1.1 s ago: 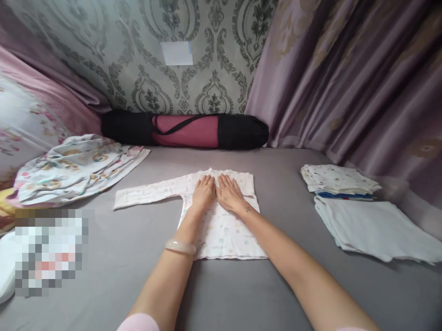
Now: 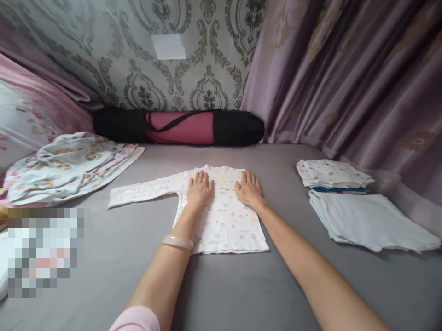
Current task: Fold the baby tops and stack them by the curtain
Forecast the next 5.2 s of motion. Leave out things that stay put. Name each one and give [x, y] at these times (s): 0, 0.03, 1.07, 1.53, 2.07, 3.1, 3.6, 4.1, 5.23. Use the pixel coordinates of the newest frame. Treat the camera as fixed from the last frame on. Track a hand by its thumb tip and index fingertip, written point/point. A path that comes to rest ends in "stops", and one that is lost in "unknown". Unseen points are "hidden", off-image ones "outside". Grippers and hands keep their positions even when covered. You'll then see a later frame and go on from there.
left hand: [212, 182]/[207, 174] [212, 182]/[207, 174] [207, 239]/[207, 216] [187, 270]/[196, 246] [120, 206]/[123, 204] [117, 181]/[117, 180] [120, 177]/[119, 183] [132, 147]/[128, 152] [186, 180]/[190, 170]
right hand: [238, 183]/[243, 173] [238, 183]/[243, 173] [252, 242]/[243, 220] [260, 258]/[246, 251] [209, 249]/[195, 257] [172, 180]/[181, 171] [169, 180]/[176, 170] [181, 166]/[179, 164] [229, 174]/[227, 169]

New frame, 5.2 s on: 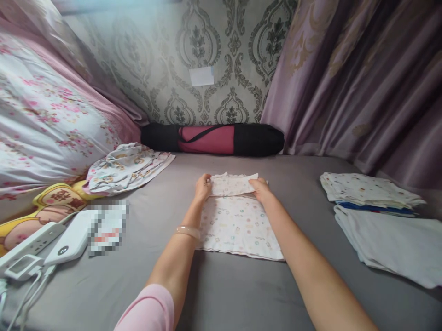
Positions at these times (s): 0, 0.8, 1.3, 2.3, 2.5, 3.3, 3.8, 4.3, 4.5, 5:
left hand: [208, 185]/[212, 177] [214, 185]/[215, 180] [219, 183]/[223, 179] [225, 187]/[219, 179] [222, 187]/[219, 180] [219, 213]/[218, 198] [212, 217]/[213, 204] [209, 218]/[207, 203] [208, 218]/[207, 204] [224, 241]/[228, 219]
right hand: [247, 183]/[245, 178] [259, 188]/[260, 183] [230, 188]/[228, 179] [245, 192]/[251, 183] [250, 192]/[251, 183] [247, 188]/[246, 180] [238, 187]/[239, 177] [206, 187]/[206, 180] [209, 189]/[208, 179] [250, 233]/[244, 214]

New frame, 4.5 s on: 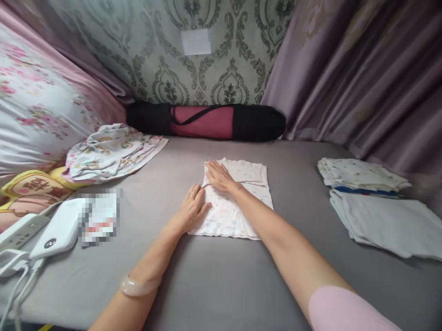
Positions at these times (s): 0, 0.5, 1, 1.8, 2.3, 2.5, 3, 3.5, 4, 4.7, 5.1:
pale pink patterned baby top: [235, 199] [235, 199] [235, 199] [238, 192] [238, 199] [238, 204] [241, 204] [238, 192] [239, 189] stops
left hand: [209, 203]/[207, 189] [227, 225]/[230, 204] [201, 239]/[207, 231] [196, 220]/[197, 219] [194, 224]/[200, 222] [190, 231]/[200, 231] [198, 217]/[198, 216] [204, 177]/[206, 175] [208, 172]/[207, 173] [207, 169]/[204, 172] [206, 172]/[202, 174]
right hand: [208, 174]/[207, 164] [252, 217]/[245, 199] [282, 251]/[267, 241] [289, 227]/[280, 228] [292, 233]/[277, 229] [299, 240]/[282, 238] [302, 236]/[293, 235] [276, 179]/[272, 176] [268, 176]/[267, 180] [270, 174]/[272, 178] [269, 174]/[267, 183]

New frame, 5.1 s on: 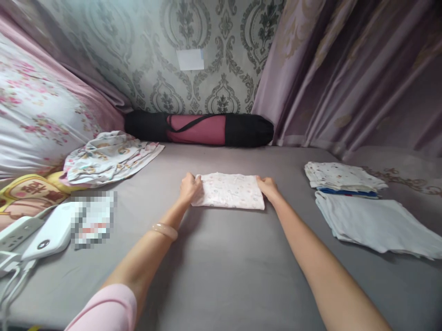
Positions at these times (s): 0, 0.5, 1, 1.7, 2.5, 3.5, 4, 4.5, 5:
left hand: [198, 177]/[195, 179] [219, 185]/[221, 180] [219, 187]/[213, 177] [216, 188]/[208, 178] [200, 195]/[199, 186] [197, 194]/[200, 188] [192, 195]/[197, 186] [188, 187]/[191, 182] [196, 192]/[199, 182]
right hand: [257, 178]/[257, 187] [223, 188]/[220, 178] [225, 186]/[233, 176] [242, 185]/[245, 177] [241, 186]/[245, 176] [225, 187]/[227, 177] [208, 188]/[213, 177] [191, 188]/[196, 177] [205, 182]/[208, 172]

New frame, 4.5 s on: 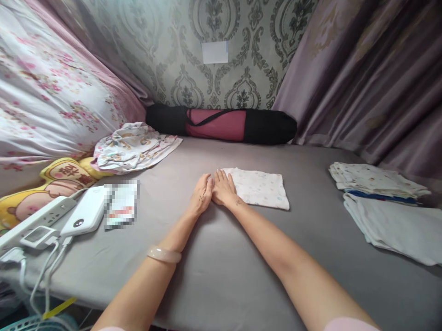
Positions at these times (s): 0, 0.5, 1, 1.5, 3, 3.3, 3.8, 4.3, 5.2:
pale pink patterned baby top: [252, 188] [252, 188] [252, 188] [252, 188] [265, 169] [254, 203] stops
left hand: [210, 180]/[212, 175] [219, 185]/[220, 176] [225, 195]/[227, 185] [228, 188]/[227, 189] [229, 169]/[227, 166] [219, 200]/[225, 199] [242, 197]/[242, 188] [241, 201]/[233, 185] [222, 198]/[221, 185]
right hand: [211, 181]/[216, 170] [227, 177]/[228, 167] [244, 179]/[248, 171] [262, 182]/[263, 178] [301, 182]/[295, 178] [288, 213]/[282, 213] [245, 197]/[243, 186] [264, 197]/[265, 187] [263, 197]/[262, 185]

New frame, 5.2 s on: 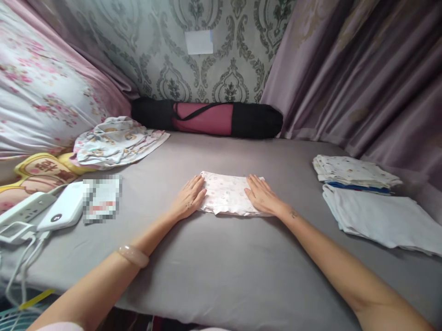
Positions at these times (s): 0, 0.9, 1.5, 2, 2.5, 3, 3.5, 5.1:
pale pink patterned baby top: [231, 194] [231, 194] [231, 194] [231, 194] [231, 194] [234, 195] [234, 196] [387, 217]
left hand: [205, 191]/[206, 179] [198, 186]/[201, 178] [194, 182]/[197, 176] [199, 188]/[199, 180] [202, 188]/[197, 186] [208, 190]/[201, 191] [215, 180]/[208, 171] [347, 209]/[351, 206]
right hand: [245, 189]/[246, 178] [207, 188]/[207, 175] [196, 189]/[200, 176] [219, 187]/[214, 176] [281, 191]/[279, 194] [263, 193]/[268, 199] [264, 192]/[265, 192] outside/[428, 216]

